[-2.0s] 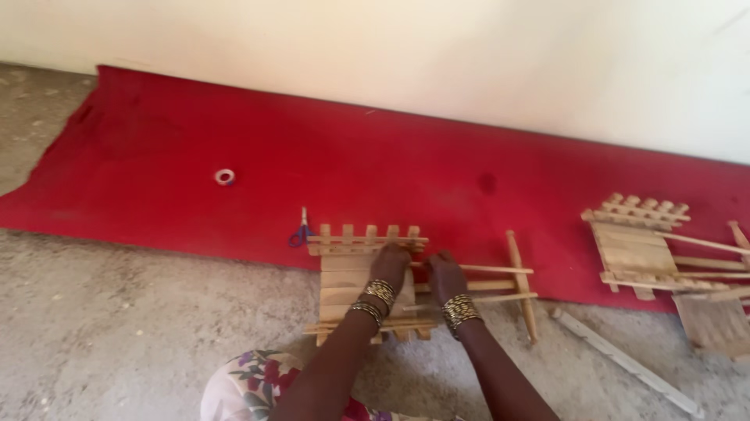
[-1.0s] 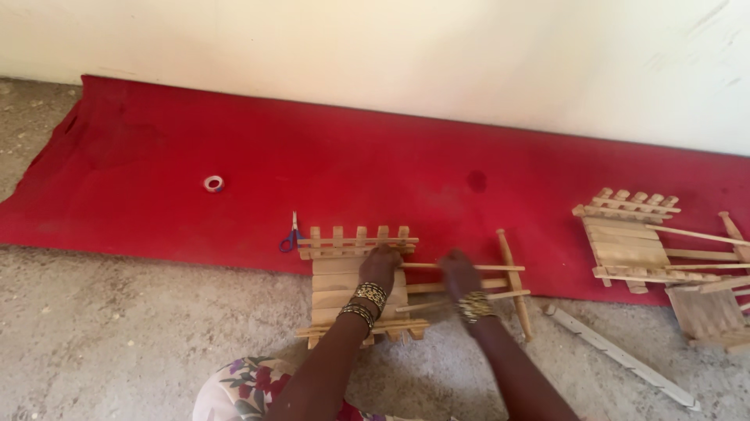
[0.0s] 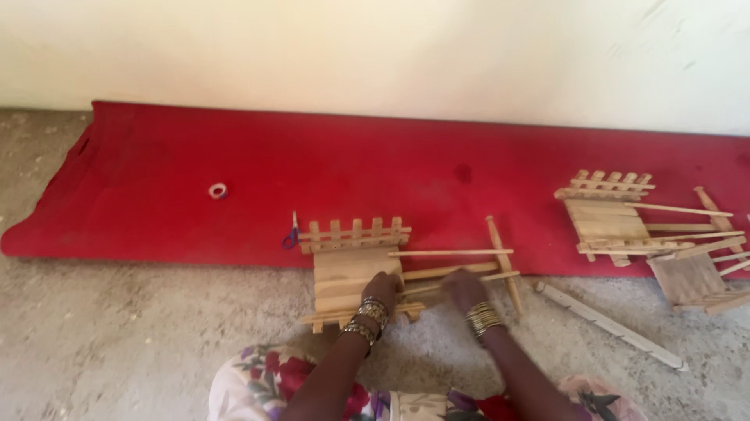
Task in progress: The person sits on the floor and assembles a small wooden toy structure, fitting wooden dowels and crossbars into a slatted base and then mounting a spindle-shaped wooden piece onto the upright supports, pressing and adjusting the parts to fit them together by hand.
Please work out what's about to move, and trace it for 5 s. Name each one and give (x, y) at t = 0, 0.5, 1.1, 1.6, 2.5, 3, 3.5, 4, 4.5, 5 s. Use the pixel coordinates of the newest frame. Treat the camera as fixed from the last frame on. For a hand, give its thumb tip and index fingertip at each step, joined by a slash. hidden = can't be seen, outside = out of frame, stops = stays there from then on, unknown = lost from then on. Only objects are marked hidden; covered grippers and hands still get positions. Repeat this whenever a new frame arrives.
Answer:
left hand: (396, 287)/(401, 286) (409, 291)/(401, 287) (381, 317)/(379, 280) (381, 324)/(367, 293) (400, 331)/(379, 310) (367, 328)/(347, 301) (382, 320)/(369, 299) (376, 314)/(369, 300) (420, 314)/(406, 300) (418, 313)/(403, 298)
right hand: (443, 278)/(446, 286) (432, 284)/(438, 284) (386, 287)/(388, 289) (384, 270)/(384, 269) (387, 256)/(380, 244) (337, 293)/(334, 280) (342, 272)/(343, 268) (387, 271)/(387, 270) (424, 270)/(420, 271) (423, 273)/(424, 276)

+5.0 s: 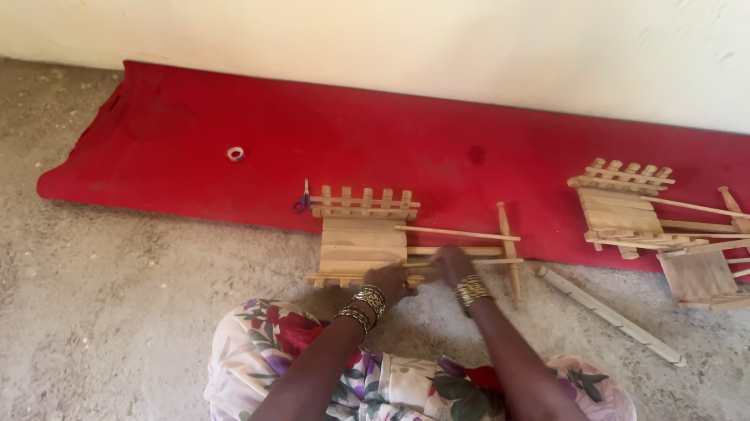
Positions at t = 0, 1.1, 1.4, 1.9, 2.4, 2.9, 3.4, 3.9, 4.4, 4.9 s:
left hand: (419, 294)/(407, 279) (450, 274)/(422, 253) (434, 283)/(415, 249) (421, 239)/(418, 251) (412, 237)/(402, 230) (414, 240)/(407, 235) (415, 235)/(413, 232) (415, 231)/(417, 244) stops
right hand: (428, 256)/(429, 259) (480, 247)/(485, 256) (454, 237)/(459, 249) (432, 252)/(428, 250) (435, 229)/(440, 236) (432, 227)/(434, 232) (507, 238)/(511, 243) (414, 261)/(416, 262) (501, 245)/(507, 246) (414, 260)/(415, 259)

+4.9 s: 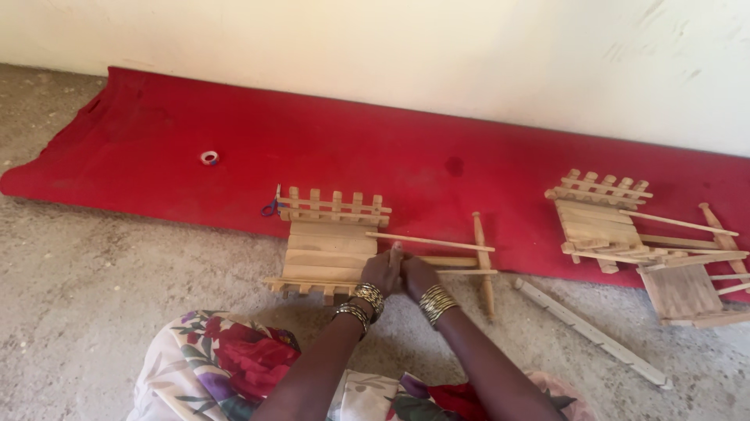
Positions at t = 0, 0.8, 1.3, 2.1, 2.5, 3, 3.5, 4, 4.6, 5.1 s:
left hand: (396, 242)/(397, 260) (388, 241)/(393, 251) (391, 239)/(391, 265) (423, 310)/(427, 267) (419, 315)/(425, 267) (422, 321)/(426, 271) (423, 322)/(428, 271) (427, 316)/(432, 267) (428, 324)/(432, 272) (457, 292)/(450, 249)
right hand: (395, 271)/(397, 271) (382, 269)/(377, 263) (469, 247)/(469, 250) (482, 253)/(485, 258) (474, 253)/(477, 259) (482, 251)/(489, 257) (497, 250)/(502, 255) (495, 302)/(505, 300) (501, 272)/(504, 275) (494, 248)/(492, 246)

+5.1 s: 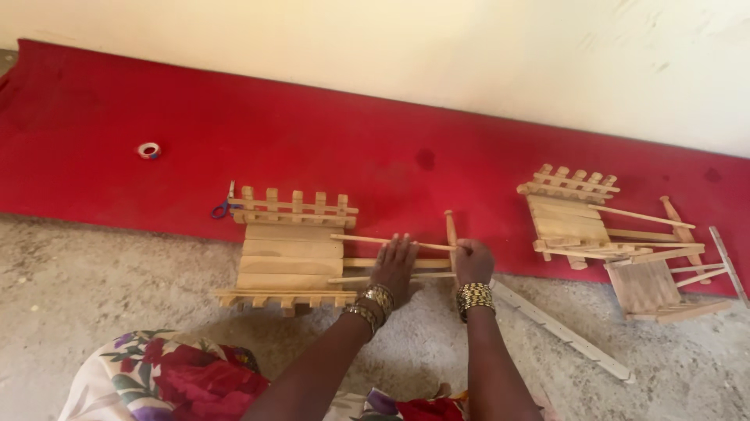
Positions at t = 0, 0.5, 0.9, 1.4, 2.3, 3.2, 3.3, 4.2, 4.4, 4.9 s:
wooden toy cart with slatted sides: (307, 255) (305, 256) (305, 255) (309, 247) (310, 243) (308, 247) (308, 248) (313, 242) stops
left hand: (422, 287)/(415, 242) (417, 285)/(414, 246) (414, 291)/(414, 251) (382, 301)/(394, 266) (369, 308)/(381, 265) (389, 328)/(377, 274) (389, 332)/(376, 278) (390, 323)/(381, 266) (389, 322)/(382, 264) (380, 290)/(381, 273)
right hand: (459, 241)/(458, 239) (448, 223)/(449, 228) (446, 223)/(454, 238) (427, 264)/(437, 249) (385, 266)/(386, 265) (368, 246)/(370, 243) (357, 246)/(357, 238) (416, 252)/(422, 260) (389, 260)/(394, 264) (433, 253)/(435, 256)

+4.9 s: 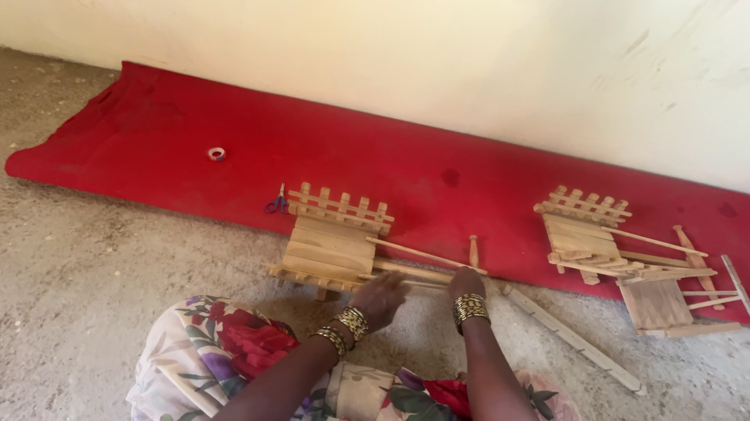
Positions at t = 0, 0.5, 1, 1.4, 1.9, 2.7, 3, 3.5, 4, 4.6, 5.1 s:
wooden toy cart with slatted sides: (343, 248) (342, 247) (345, 250) (345, 252) (346, 254) (352, 260) (359, 262) (358, 261) (357, 261) (354, 260) (349, 259)
left hand: (405, 299)/(406, 283) (382, 305)/(366, 289) (384, 303)/(367, 289) (384, 304)/(366, 291) (386, 308)/(366, 295) (373, 313)/(358, 292) (377, 317)/(363, 296) (380, 317)/(365, 300) (377, 317)/(363, 306) (375, 317)/(362, 294) (400, 310)/(384, 282)
right hand: (455, 271)/(457, 274) (391, 278)/(390, 279) (440, 268)/(443, 273) (408, 276)/(411, 279) (435, 269)/(437, 274) (375, 261)/(381, 261) (386, 271)/(387, 271) (339, 242)/(337, 242) (322, 251)/(314, 252) (378, 278)/(379, 277) (421, 281)/(417, 281)

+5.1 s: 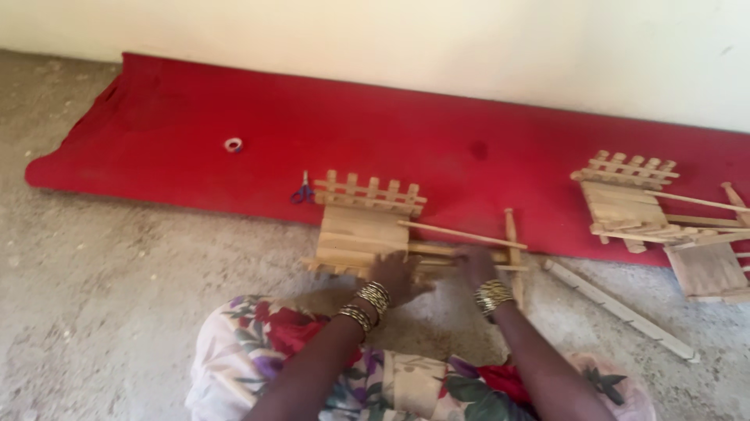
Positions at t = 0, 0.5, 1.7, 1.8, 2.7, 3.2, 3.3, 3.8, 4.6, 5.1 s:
left hand: (434, 283)/(414, 257) (432, 298)/(423, 259) (430, 297)/(422, 262) (428, 297)/(419, 263) (429, 301)/(416, 254) (429, 300)/(416, 255) (429, 300)/(416, 254) (429, 301)/(416, 258) (436, 304)/(422, 267) (437, 300)/(425, 257)
right hand: (451, 252)/(447, 253) (492, 250)/(494, 253) (428, 261)/(431, 263) (424, 259)/(426, 263) (484, 241)/(484, 246) (460, 234)/(458, 236) (468, 231)/(467, 232) (437, 225)/(436, 229) (405, 226)/(407, 227) (463, 230)/(464, 234)

